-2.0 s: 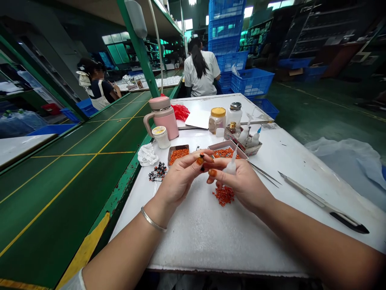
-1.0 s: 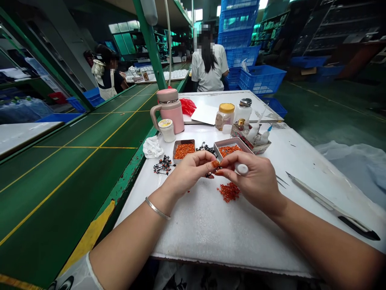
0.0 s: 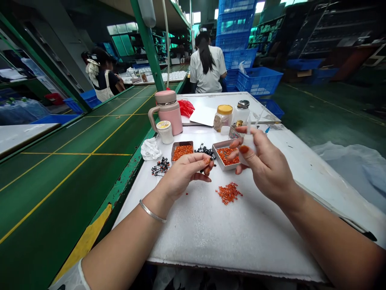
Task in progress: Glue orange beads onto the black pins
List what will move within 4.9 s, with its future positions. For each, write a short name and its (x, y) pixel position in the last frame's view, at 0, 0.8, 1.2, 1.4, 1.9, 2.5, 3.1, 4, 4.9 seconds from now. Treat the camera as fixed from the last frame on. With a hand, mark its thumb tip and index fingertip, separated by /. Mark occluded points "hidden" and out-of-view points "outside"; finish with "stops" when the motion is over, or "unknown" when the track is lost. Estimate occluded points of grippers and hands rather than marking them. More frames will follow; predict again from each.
white glue squeeze bottle: (249, 143) (263, 142) (263, 142) (263, 143) (264, 143) (264, 143) (265, 144) (268, 141) (198, 193)
small black pin: (213, 160) (213, 158) (213, 158) (213, 158) (213, 159) (213, 159) (213, 159) (213, 159) (155, 127)
left hand: (213, 160)/(212, 168) (213, 160)/(214, 161) (212, 160)/(214, 162) (212, 161)/(214, 163) (213, 161)/(214, 163) (213, 161)/(214, 163) (214, 160)/(215, 163) (213, 161)/(215, 163) (157, 130)/(162, 130)
right hand: (239, 147)/(234, 133) (255, 145)/(255, 139) (255, 144)/(254, 140) (257, 145)/(255, 140) (257, 144)/(256, 140) (258, 145)/(255, 140) (258, 146)/(257, 141) (265, 141)/(260, 139) (195, 194)/(188, 195)

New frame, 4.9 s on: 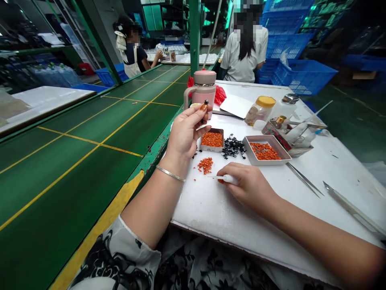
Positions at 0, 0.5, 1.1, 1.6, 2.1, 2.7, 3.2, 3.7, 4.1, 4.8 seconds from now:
white glue squeeze bottle: (228, 179) (218, 176) (270, 148) (286, 145) (284, 146) (280, 149) (277, 150) (276, 151) (282, 149) (290, 159)
small black pin: (206, 104) (194, 98) (237, 127) (255, 151) (256, 152) (254, 153) (252, 153) (251, 153) (253, 151) (255, 149)
left hand: (208, 107)/(210, 108) (195, 102)/(200, 102) (241, 128)/(240, 134) (255, 152)/(255, 156) (253, 154)/(254, 158) (248, 153)/(251, 158) (247, 153)/(249, 156) (247, 153)/(249, 156) (250, 152)/(250, 155) (260, 150)/(258, 153)
right hand: (225, 179)/(217, 178) (222, 177)/(214, 175) (249, 152)/(249, 157) (262, 148)/(260, 154) (261, 151)/(260, 155) (259, 149)/(257, 156) (256, 149)/(258, 157) (256, 148)/(257, 154) (259, 146)/(257, 150) (266, 156)/(264, 142)

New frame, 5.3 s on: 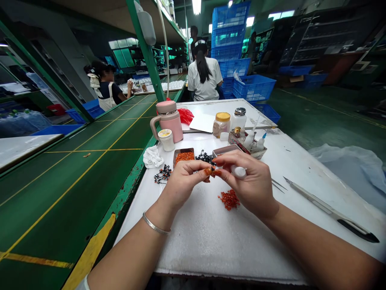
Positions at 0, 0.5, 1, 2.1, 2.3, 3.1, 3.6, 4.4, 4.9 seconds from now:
white glue squeeze bottle: (239, 171) (239, 170) (241, 164) (236, 164) (236, 164) (233, 166) (237, 166) (231, 164) (231, 163)
small black pin: (213, 168) (213, 168) (216, 167) (213, 175) (214, 176) (202, 156) (205, 161) (191, 153) (166, 163)
left hand: (214, 171)/(216, 173) (214, 170)/(216, 172) (216, 171)/(218, 169) (214, 172)/(210, 164) (215, 171)/(211, 159) (206, 160)/(200, 155) (209, 163)/(201, 159) (192, 153)/(187, 151) (169, 154)/(167, 153)
right hand: (215, 170)/(215, 163) (215, 169)/(216, 167) (217, 163)/(216, 163) (214, 166)/(212, 166) (213, 165)/(211, 164) (208, 174)/(210, 164) (209, 173)/(213, 164) (209, 169)/(210, 157) (211, 167)/(210, 158)

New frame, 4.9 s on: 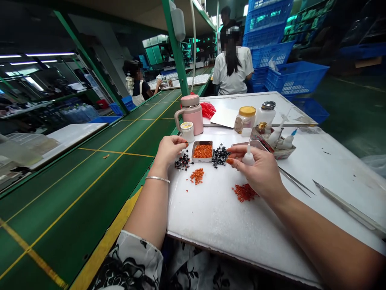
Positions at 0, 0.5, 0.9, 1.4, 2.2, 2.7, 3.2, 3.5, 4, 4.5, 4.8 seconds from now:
white glue squeeze bottle: (249, 157) (253, 154) (262, 150) (258, 150) (255, 153) (254, 153) (245, 156) (244, 158) (243, 160) (251, 156) (254, 156)
left hand: (189, 144)/(187, 144) (196, 148)/(195, 147) (220, 163)/(223, 160) (224, 153)/(222, 152) (226, 160)/(227, 158) (226, 161)/(227, 161) (225, 152)/(223, 149) (227, 156)/(225, 150) (226, 153)/(229, 154) (226, 151)/(229, 158) (232, 156)/(235, 160)
right hand: (227, 158)/(227, 151) (232, 154)/(232, 147) (241, 147)/(239, 143) (237, 149)/(236, 146) (234, 152)/(233, 150) (234, 151)/(232, 149) (227, 157)/(226, 158) (222, 163)/(223, 161) (222, 166)/(224, 166) (228, 156)/(228, 150) (231, 155)/(230, 154)

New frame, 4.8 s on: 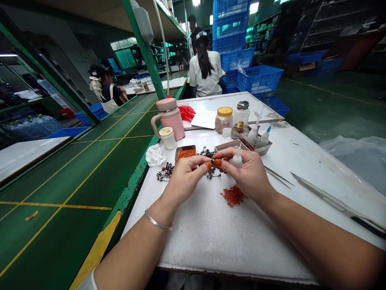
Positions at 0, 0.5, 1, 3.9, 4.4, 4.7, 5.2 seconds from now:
white glue squeeze bottle: (238, 159) (236, 158) (250, 143) hidden hidden hidden (270, 143)
left hand: (216, 162)/(220, 164) (214, 162)/(217, 168) (210, 160)/(215, 167) (214, 169)/(219, 173) (215, 169)/(220, 173) (214, 168)/(219, 172) (214, 164)/(218, 168)
right hand: (215, 160)/(214, 159) (215, 160)/(215, 160) (238, 136)/(236, 132) unknown

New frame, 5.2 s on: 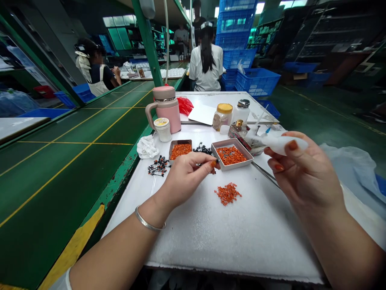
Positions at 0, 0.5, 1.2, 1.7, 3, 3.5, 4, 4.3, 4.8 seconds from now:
white glue squeeze bottle: (280, 144) (248, 173) (241, 180) (256, 168) (253, 167) (254, 165) (251, 167) (249, 168) (247, 171)
small black pin: (217, 161) (205, 151) (207, 151) (222, 169) (230, 176) (227, 173) (225, 173) stops
left hand: (217, 163)/(220, 167) (207, 152)/(210, 156) (208, 153)/(211, 153) (222, 170)/(225, 177) (227, 178)/(234, 183) (222, 175)/(228, 177) (220, 175)/(224, 177) (220, 176)/(223, 178) (221, 174)/(222, 181)
right hand: (282, 143)/(284, 136) (240, 178)/(239, 180) (240, 184)/(239, 186) (238, 178)/(239, 180) (235, 172)/(236, 176) (231, 170)/(231, 177) (229, 173)/(230, 176) (228, 170)/(229, 177) (230, 168)/(231, 175)

